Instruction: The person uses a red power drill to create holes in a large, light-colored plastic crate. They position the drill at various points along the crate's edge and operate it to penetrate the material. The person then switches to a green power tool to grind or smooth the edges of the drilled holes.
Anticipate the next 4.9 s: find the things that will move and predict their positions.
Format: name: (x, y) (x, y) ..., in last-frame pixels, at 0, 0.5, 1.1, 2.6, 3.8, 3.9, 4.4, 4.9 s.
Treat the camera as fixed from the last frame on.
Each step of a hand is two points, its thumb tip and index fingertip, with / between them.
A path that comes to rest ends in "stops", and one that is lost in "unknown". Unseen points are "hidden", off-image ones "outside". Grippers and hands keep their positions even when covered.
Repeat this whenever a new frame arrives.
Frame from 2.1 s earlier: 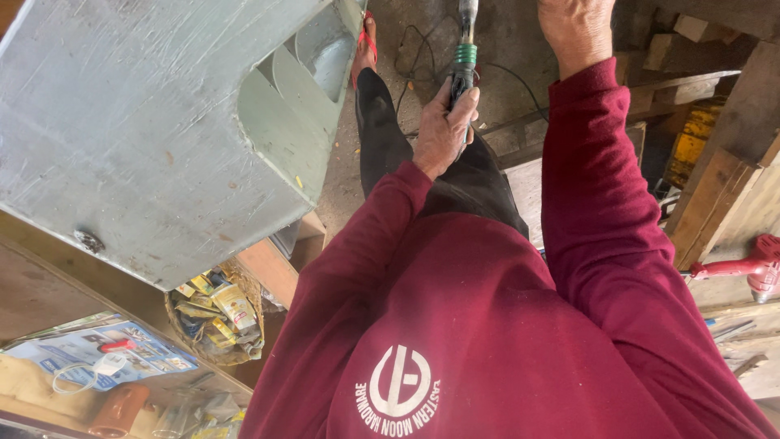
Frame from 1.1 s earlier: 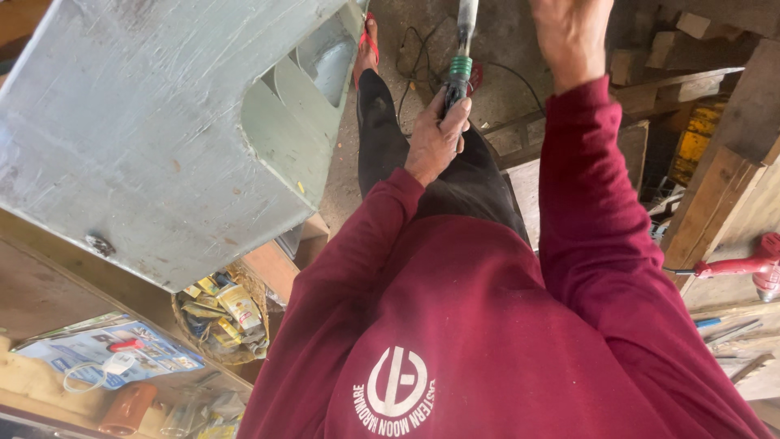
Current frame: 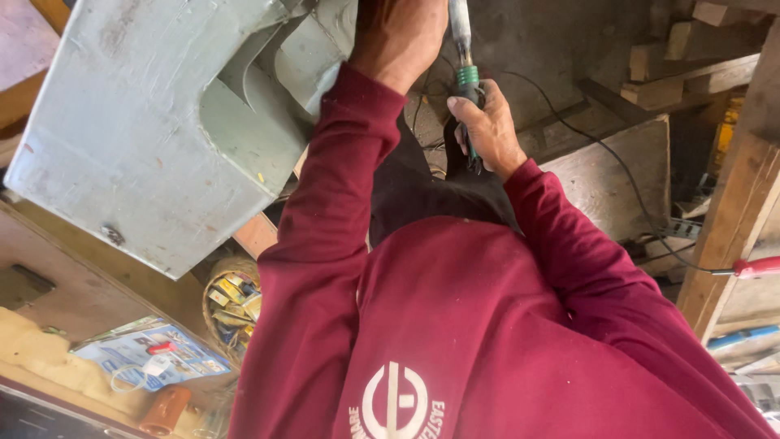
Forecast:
soldering iron with green and black handle: (467, 78) (453, 63) (465, 47) (418, 68) (391, 119) (392, 116) (407, 115) outside
right hand: (454, 102)/(465, 97) (441, 77)/(450, 74) (447, 68)/(456, 63) (441, 43)/(418, 46) (427, 64)/(398, 75) (429, 54)/(399, 68) (452, 46)/(430, 41) (405, 72)/(386, 66)

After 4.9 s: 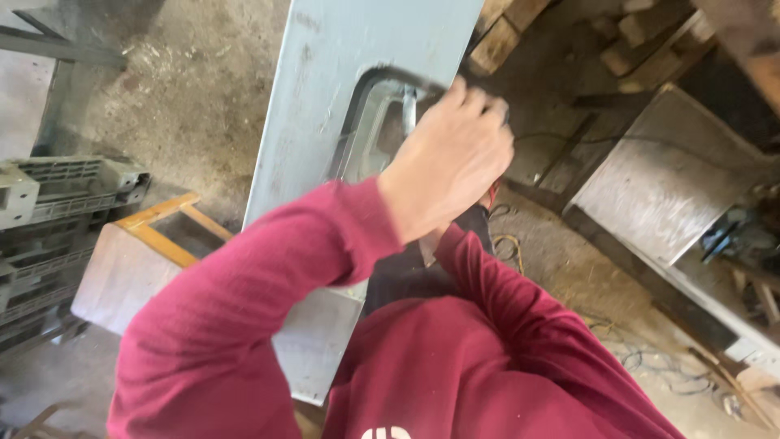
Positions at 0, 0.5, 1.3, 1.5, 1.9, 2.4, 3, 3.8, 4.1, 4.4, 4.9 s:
soldering iron with green and black handle: (409, 116) (407, 216) (454, 189) (459, 123) (470, 135) (433, 154) (423, 147) (397, 150) stops
left hand: (484, 153)/(478, 140) (401, 113)/(398, 118) (329, 299)/(326, 256) (363, 321)/(363, 287) (393, 202)/(382, 179) (396, 198)/(380, 177) (396, 194)/(378, 173) (399, 219)/(389, 195) (398, 220)/(386, 197) (403, 218)/(393, 194) (401, 222)/(377, 188)
right hand: (398, 172)/(388, 176) (409, 175)/(403, 189) (448, 202)/(451, 207) (450, 142)/(453, 148) (460, 152)/(467, 147) (429, 174)/(443, 153) (421, 164)/(436, 147) (401, 159)/(398, 169) (400, 159)/(394, 170) (401, 156)/(397, 167) (393, 153)/(387, 164)

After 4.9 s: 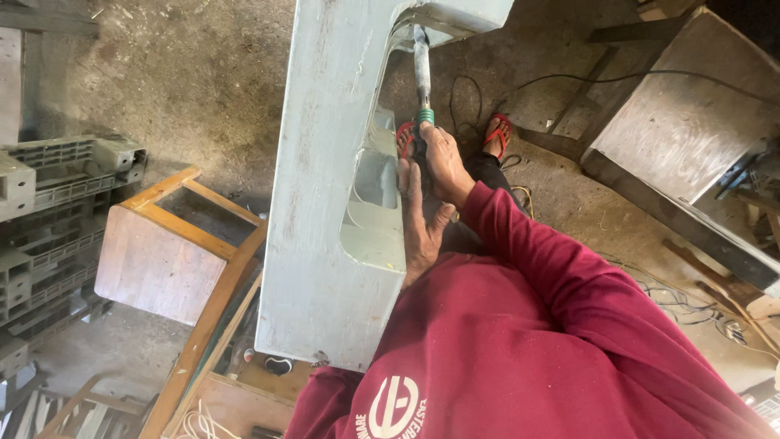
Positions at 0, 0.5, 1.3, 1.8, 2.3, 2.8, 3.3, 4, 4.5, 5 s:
soldering iron with green and black handle: (425, 117) (423, 120) (422, 118) (423, 116) (420, 108) (420, 111) (418, 116) (427, 114) (431, 111) (466, 131)
left hand: (447, 205)/(415, 167) (442, 201)/(409, 158) (420, 147)/(410, 130) (426, 144)/(410, 129) (426, 139)/(410, 124) (438, 137)/(411, 122) (441, 144)/(408, 127) (439, 142)/(432, 131) (440, 136)/(443, 127) (466, 163)/(467, 156)
right hand: (424, 125)/(416, 136) (423, 128)/(410, 138) (424, 126)/(417, 132) (427, 125)/(420, 136) (426, 121)/(419, 135) (425, 118)/(415, 132) (426, 125)/(418, 138) (427, 130)/(434, 116) (432, 125)/(441, 113) (466, 141)/(469, 141)

